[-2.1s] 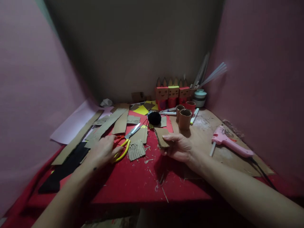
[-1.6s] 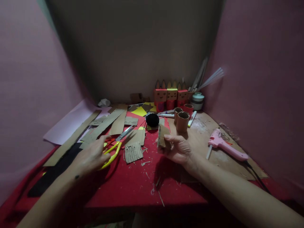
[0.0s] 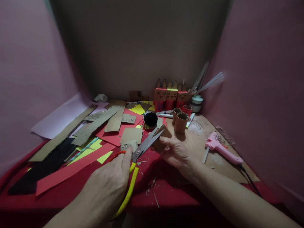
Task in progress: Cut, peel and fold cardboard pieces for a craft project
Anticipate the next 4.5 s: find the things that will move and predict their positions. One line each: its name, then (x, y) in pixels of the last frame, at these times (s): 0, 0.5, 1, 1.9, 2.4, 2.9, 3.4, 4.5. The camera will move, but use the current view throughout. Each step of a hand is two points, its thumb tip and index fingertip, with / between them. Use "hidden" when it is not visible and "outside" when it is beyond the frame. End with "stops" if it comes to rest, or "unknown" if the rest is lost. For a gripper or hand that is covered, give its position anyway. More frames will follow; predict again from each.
scissors with red and yellow handles: (134, 158) (135, 159) (134, 158) (134, 158) (134, 158) (134, 159) (134, 158) (125, 140)
left hand: (121, 173)/(133, 149) (125, 179)/(134, 153) (129, 173)/(135, 149) (119, 170)/(130, 150) unknown
right hand: (159, 139)/(158, 130) (158, 139)/(157, 130) (158, 138)/(158, 130) (158, 139)/(158, 130) (159, 138)/(158, 130) (158, 138)/(159, 130) (157, 139)/(157, 130) (156, 142)/(154, 136)

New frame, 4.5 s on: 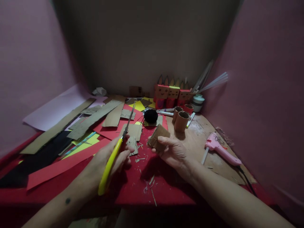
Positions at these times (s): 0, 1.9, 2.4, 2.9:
scissors with red and yellow handles: (124, 136) hidden (115, 163) (116, 162)
small folded cardboard piece: (159, 137) (151, 149) (150, 151) (150, 151)
right hand: (157, 139)/(155, 133) (150, 149)/(147, 144) stops

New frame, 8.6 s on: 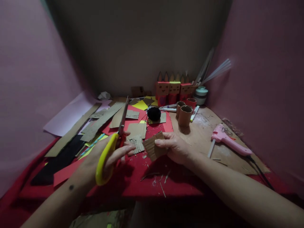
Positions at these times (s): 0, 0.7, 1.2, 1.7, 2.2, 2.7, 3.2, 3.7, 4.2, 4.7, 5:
scissors with red and yellow handles: (120, 132) (136, 120) (127, 125) (121, 129) stops
small folded cardboard piece: (155, 146) (156, 138) (158, 135) (161, 132) (158, 132) (149, 129) (148, 127) (152, 128) stops
left hand: (134, 145)/(134, 138) (149, 133)/(143, 122) unknown
right hand: (154, 143)/(151, 141) (161, 125)/(150, 131) (162, 124)/(150, 123) (166, 121)/(154, 125) (162, 124)/(156, 124) (148, 144)/(153, 121) (151, 137)/(155, 124) (155, 134)/(157, 119) (157, 130)/(155, 122) (159, 132)/(154, 123) (159, 133)/(154, 124)

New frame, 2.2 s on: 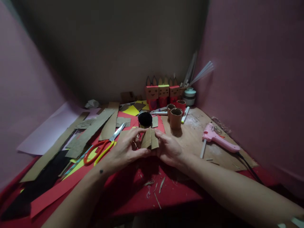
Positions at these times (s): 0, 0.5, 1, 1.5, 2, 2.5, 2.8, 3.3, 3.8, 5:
small folded cardboard piece: (150, 139) (140, 137) (139, 135) (143, 136) (142, 136) (144, 136) (144, 137) (145, 140) (144, 141) (153, 168)
left hand: (151, 149)/(151, 133) (136, 143)/(137, 125) (135, 140)/(136, 124) (138, 148)/(140, 126) (140, 146)/(141, 129) (142, 146)/(143, 129) (142, 146)/(143, 130) (143, 150)/(144, 131) (119, 129)/(117, 124) (115, 129)/(107, 127)
right hand: (153, 130)/(147, 131) (139, 154)/(144, 128) (142, 146)/(146, 131) (146, 142)/(148, 125) (148, 138)/(146, 129) (150, 140)/(146, 130) (151, 140)/(146, 131) (151, 133)/(150, 131) (151, 146)/(156, 142) (153, 157)/(152, 153)

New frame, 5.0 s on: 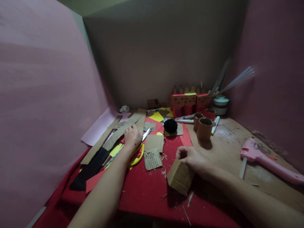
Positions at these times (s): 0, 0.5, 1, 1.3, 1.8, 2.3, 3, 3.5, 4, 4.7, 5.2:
small folded cardboard piece: (181, 176) (182, 172) (175, 157) (176, 151) (178, 151) (175, 155) (176, 161) (178, 179) (183, 173) (188, 165) (171, 163)
long wide cardboard strip: (121, 131) (122, 128) (142, 125) (147, 129) (156, 132) (161, 131) (152, 129) (168, 139) (168, 139) (170, 139) (170, 132)
left hand: (143, 132)/(136, 129) (125, 125)/(121, 123) (144, 125)/(144, 124) (150, 129)/(148, 122) (159, 133)/(159, 126) (161, 145)/(164, 145) (154, 128)/(158, 124) (168, 134)/(168, 132) stops
right hand: (180, 165)/(180, 160) (177, 162)/(173, 162) (175, 156)/(171, 141) (180, 153)/(173, 135) (179, 150)/(175, 137) (176, 154)/(175, 138) (176, 158)/(169, 138) (175, 151)/(171, 132) (174, 149)/(173, 132) (178, 137)/(164, 140) (172, 144)/(176, 131)

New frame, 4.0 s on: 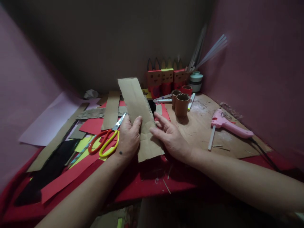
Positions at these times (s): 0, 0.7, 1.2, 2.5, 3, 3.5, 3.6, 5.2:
small folded cardboard piece: (160, 152) (166, 143) (147, 145) (161, 157) (163, 155) (164, 156) (164, 157) hidden
long wide cardboard strip: (143, 120) (144, 121) (144, 113) (146, 123) (152, 121) (153, 122) (153, 122) (158, 117)
right hand: (149, 130)/(149, 112) (154, 117)/(139, 123) (147, 125)/(152, 112) (153, 120)/(136, 133) (155, 115)/(138, 129) (156, 116)/(139, 129) (156, 116)/(140, 128) (158, 112)/(143, 124)

